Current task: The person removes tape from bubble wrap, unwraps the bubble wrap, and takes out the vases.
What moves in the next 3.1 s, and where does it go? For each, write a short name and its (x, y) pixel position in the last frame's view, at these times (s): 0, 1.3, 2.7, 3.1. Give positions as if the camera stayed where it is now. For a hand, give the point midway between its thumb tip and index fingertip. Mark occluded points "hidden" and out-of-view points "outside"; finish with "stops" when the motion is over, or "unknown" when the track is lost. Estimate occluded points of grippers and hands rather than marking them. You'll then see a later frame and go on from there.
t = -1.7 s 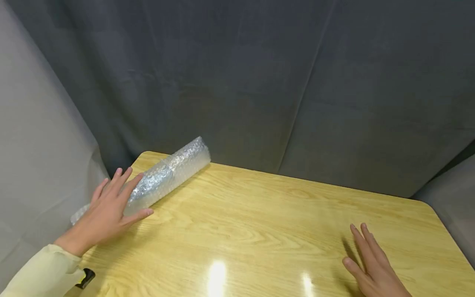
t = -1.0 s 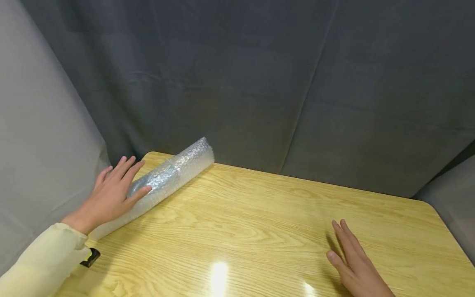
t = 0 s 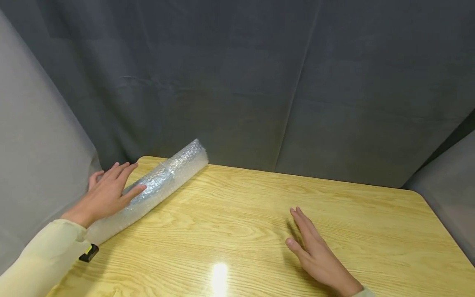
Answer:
right hand: (294, 220) (263, 216) (227, 201) (215, 197)

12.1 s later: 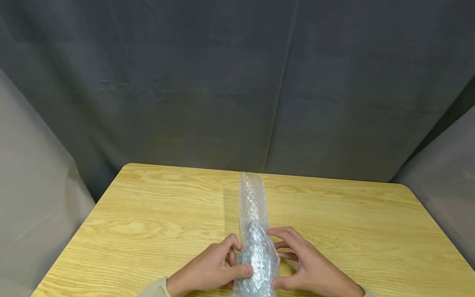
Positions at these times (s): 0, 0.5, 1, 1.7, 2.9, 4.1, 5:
left hand: (254, 258) (253, 258) (253, 255) (257, 226) stops
right hand: (274, 249) (273, 250) (274, 249) (274, 249) (274, 248) (265, 223) (264, 220)

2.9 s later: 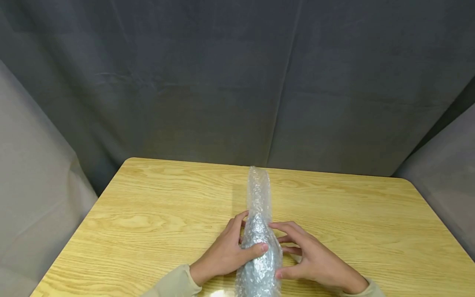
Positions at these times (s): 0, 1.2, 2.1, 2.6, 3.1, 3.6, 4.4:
right hand: (277, 242) (268, 218) (266, 215) stops

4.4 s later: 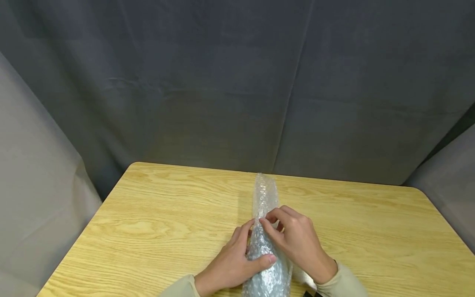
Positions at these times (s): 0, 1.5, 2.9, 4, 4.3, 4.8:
right hand: (270, 220) (275, 219) (278, 218) (282, 221) (286, 221) (290, 223)

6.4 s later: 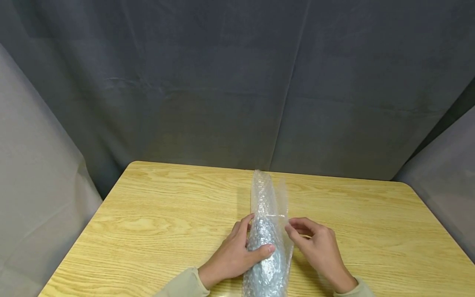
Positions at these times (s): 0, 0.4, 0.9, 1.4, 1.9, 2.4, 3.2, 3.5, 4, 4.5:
right hand: (292, 221) (292, 222) (292, 222) (290, 221) (292, 221) (297, 219) (295, 225) (293, 230) (286, 243) (280, 257)

